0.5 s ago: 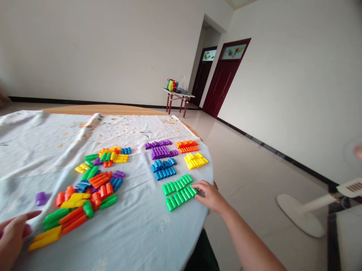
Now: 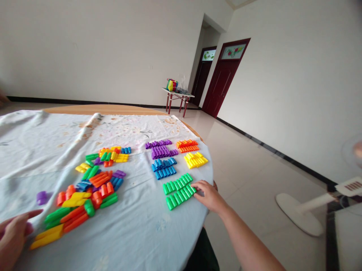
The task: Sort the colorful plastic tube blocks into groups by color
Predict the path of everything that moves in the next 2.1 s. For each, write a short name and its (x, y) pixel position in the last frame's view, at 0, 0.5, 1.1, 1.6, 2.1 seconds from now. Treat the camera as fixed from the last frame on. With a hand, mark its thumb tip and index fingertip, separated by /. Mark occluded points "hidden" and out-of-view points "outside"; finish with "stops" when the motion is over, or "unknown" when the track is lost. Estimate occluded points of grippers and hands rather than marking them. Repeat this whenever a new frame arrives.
orange double-tube block: (107, 190) (107, 190) (107, 190) (105, 193) (110, 201)
right hand: (196, 195)/(190, 187) (175, 196)/(166, 196) (116, 205)/(105, 199) (106, 209)/(97, 194) (108, 210)/(103, 197)

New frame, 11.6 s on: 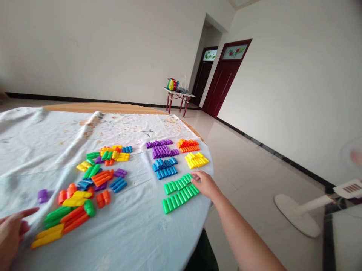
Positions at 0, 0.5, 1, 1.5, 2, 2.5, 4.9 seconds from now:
orange double-tube block: (103, 199) (103, 199) (103, 199) (103, 199) (100, 207) (108, 217) (183, 148)
right hand: (192, 180)/(190, 175) (183, 177)/(180, 173) (101, 259)/(92, 259) (99, 224)/(90, 222) (95, 219)/(90, 212) (107, 207)/(103, 209) (184, 152)/(181, 149)

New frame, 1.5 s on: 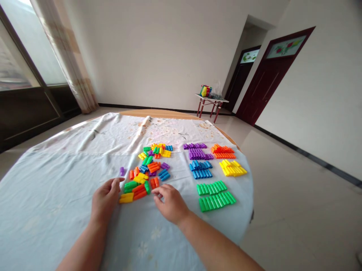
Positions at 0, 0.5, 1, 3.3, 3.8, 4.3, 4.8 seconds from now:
orange double-tube block: (154, 183) (154, 187) (159, 195) (218, 153) stops
right hand: (156, 198)/(151, 194) (152, 194)/(149, 188) (160, 188)/(156, 188) (219, 156)/(216, 153) (222, 155)/(218, 155) (200, 155)/(197, 154) (155, 176)/(151, 169)

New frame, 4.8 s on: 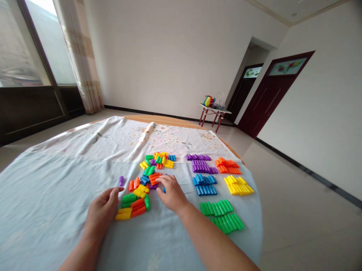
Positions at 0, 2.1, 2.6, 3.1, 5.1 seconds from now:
orange triple-tube block: (155, 178) (158, 211) (159, 211) (163, 209) (227, 166)
right hand: (158, 189)/(153, 181) (163, 219)/(158, 205) (163, 218)/(159, 205) (166, 217)/(160, 205) (234, 170)/(229, 164)

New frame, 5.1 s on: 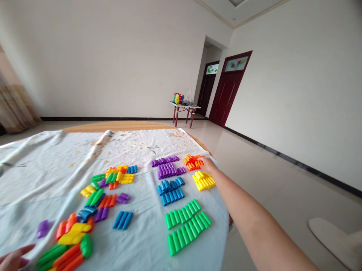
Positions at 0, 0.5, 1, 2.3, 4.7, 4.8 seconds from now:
blue triple-tube block: (123, 221) (123, 221) (123, 221) (119, 231) (173, 194) (172, 195)
right hand: (202, 166)/(197, 161) (201, 166)/(199, 164) (195, 160)/(192, 158) (112, 247)/(117, 220) (174, 200)/(168, 199) (172, 201)/(164, 198)

